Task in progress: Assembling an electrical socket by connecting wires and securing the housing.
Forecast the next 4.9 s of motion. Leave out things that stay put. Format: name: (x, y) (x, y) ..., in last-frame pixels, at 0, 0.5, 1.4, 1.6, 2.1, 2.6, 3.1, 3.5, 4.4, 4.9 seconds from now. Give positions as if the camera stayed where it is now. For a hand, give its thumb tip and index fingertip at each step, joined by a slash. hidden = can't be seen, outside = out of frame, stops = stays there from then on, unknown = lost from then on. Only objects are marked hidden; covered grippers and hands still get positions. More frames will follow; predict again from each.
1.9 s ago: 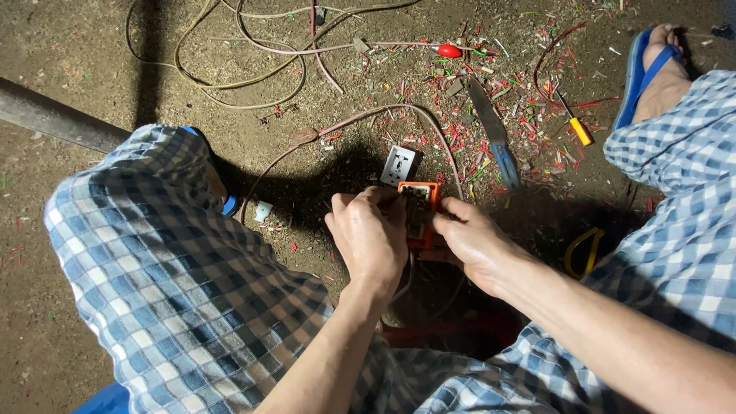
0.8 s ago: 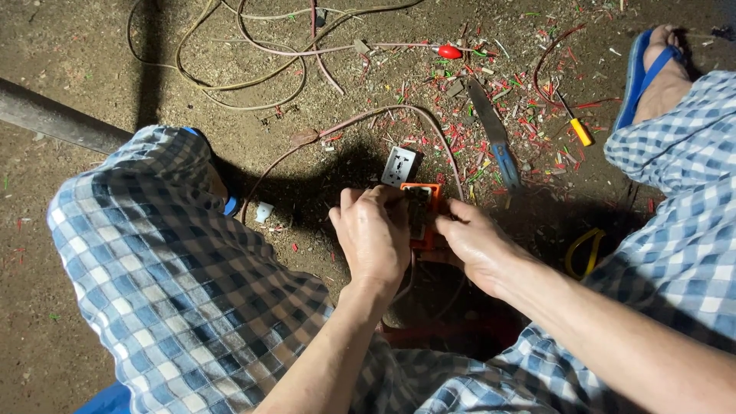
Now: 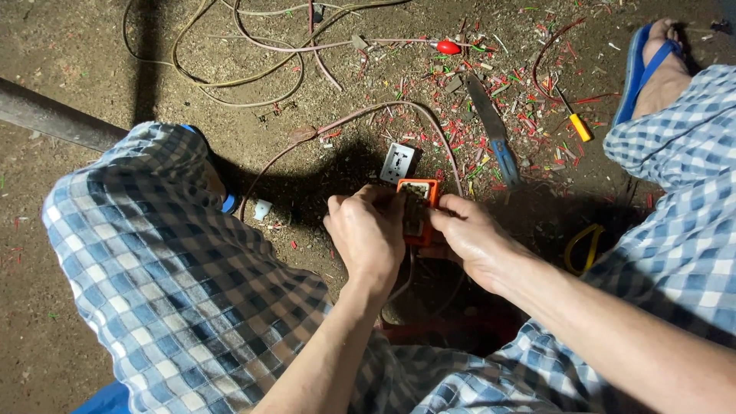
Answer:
right hand: (419, 214)/(417, 208) (425, 212)/(428, 202) (426, 214)/(428, 203) (418, 211)/(421, 202) (424, 215)/(429, 200) (423, 213)/(423, 202) (426, 212)/(430, 199) (412, 207)/(419, 194) (423, 208)/(420, 199) (431, 213)/(434, 199)

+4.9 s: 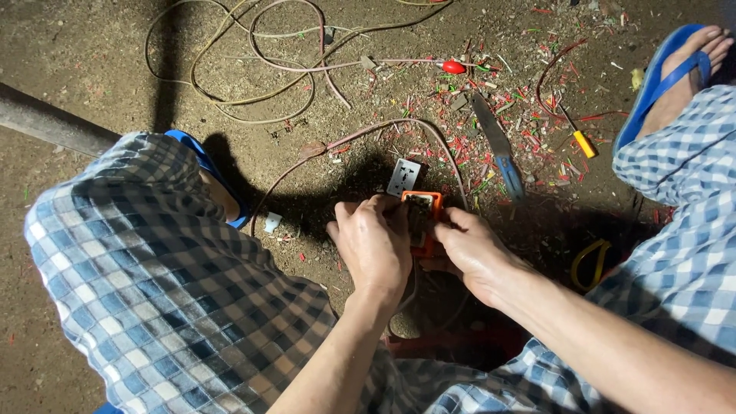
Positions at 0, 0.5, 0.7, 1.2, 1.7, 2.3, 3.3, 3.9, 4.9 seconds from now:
right hand: (435, 226)/(438, 213) (436, 224)/(438, 211) (427, 220)/(427, 211) (422, 224)/(423, 215) (419, 221)/(420, 213) (426, 214)/(424, 212) stops

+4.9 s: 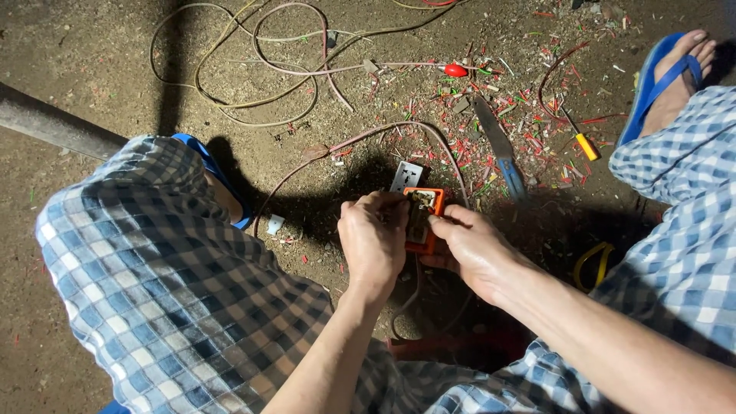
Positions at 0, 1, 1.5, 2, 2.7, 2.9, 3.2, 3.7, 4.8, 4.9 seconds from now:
orange socket housing: (422, 219) (424, 216) (421, 213) (421, 217) (424, 216) (423, 216) (424, 213) (433, 193) (415, 207) (420, 205)
pinkish power cable: (463, 186) (463, 185) (462, 186) (461, 185) (462, 184) (463, 184) (462, 184) (441, 150) (453, 171) (457, 169)
left hand: (407, 208)/(403, 201) (406, 200)/(399, 203) (405, 197)/(395, 206) (404, 204)/(397, 204) (405, 204)/(399, 202) (407, 203)/(400, 206) (408, 204)/(402, 204) (406, 186)/(392, 179) (408, 198)/(405, 188) (414, 199)/(411, 189)
right hand: (428, 216)/(429, 213) (434, 212)/(436, 209) (420, 212)/(424, 206) (428, 219)/(430, 210) (431, 214)/(432, 208) (430, 213)/(435, 207) (429, 212)/(428, 205) (446, 193)/(438, 183) (461, 208)/(448, 187) (461, 211)/(447, 191)

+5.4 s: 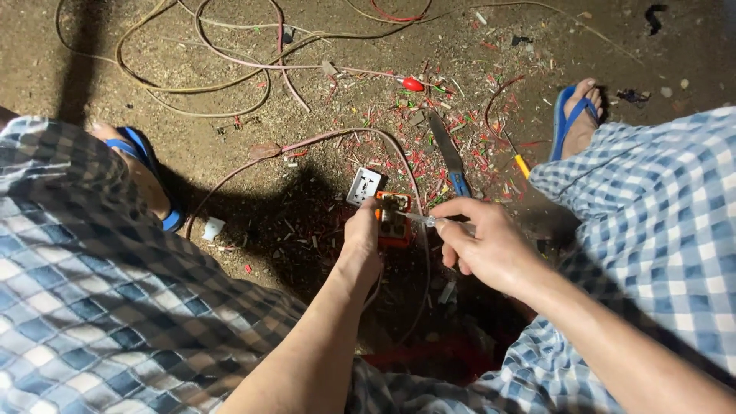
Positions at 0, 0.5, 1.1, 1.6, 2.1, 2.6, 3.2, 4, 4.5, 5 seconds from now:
clear tester screwdriver: (435, 222) (438, 219) (432, 217) (430, 219) (426, 224) (426, 227) (430, 231) (437, 202) (442, 203) (435, 204)
pinkish power cable: (416, 195) (417, 199) (408, 185) (408, 185) (414, 196) (414, 197) (415, 200) (404, 180) stops
left hand: (389, 194)/(379, 206) (376, 192)/(372, 197) (395, 205)/(391, 196) (395, 207)/(391, 199) (394, 206)/(386, 199) (392, 210)/(384, 201) (391, 218)/(382, 208) (391, 196)/(387, 188) (383, 190)/(382, 188) (394, 203)/(387, 191)
right hand: (446, 228)/(433, 220) (453, 222)/(439, 209) (450, 220)/(440, 205) (447, 224)/(439, 208) (433, 230)/(433, 219) (437, 223)/(437, 227) (449, 218)/(444, 234) (448, 209)/(441, 197) stops

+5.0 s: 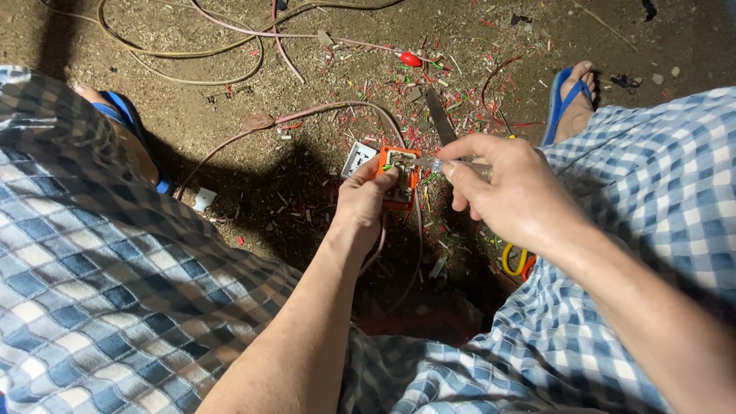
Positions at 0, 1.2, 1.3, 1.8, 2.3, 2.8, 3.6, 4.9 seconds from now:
clear tester screwdriver: (442, 164) (448, 174) (448, 179) (453, 191) (450, 183) (455, 181) (452, 177) (451, 186)
left hand: (393, 171)/(385, 158) (403, 179)/(389, 159) (403, 181)/(389, 160) (405, 185)/(395, 162) (408, 182)/(396, 165) (409, 183)/(396, 163) (405, 185)/(392, 169) (404, 185)/(390, 168)
right hand: (459, 171)/(448, 160) (461, 176)/(457, 168) (464, 182)/(460, 178) (474, 185)/(472, 187) (465, 178)/(469, 179) (479, 170)/(476, 185) (470, 171)/(468, 185) (468, 184)/(467, 196)

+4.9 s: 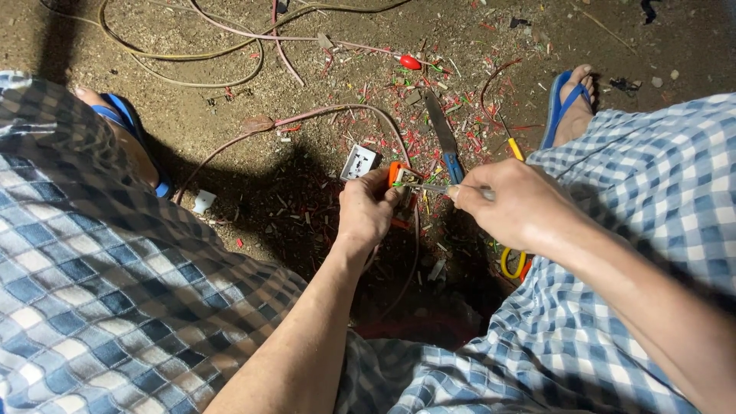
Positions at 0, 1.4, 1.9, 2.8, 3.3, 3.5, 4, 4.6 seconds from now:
clear tester screwdriver: (452, 191) (451, 199) (452, 188) (454, 187) (448, 191) (445, 190) (439, 196) (459, 166)
right hand: (469, 189)/(467, 200) (466, 189)/(455, 218) (469, 196)/(464, 193) (473, 193)/(466, 177) (467, 198)/(462, 190) (461, 193)/(460, 193) (455, 197)/(446, 219) (477, 172)/(474, 177)

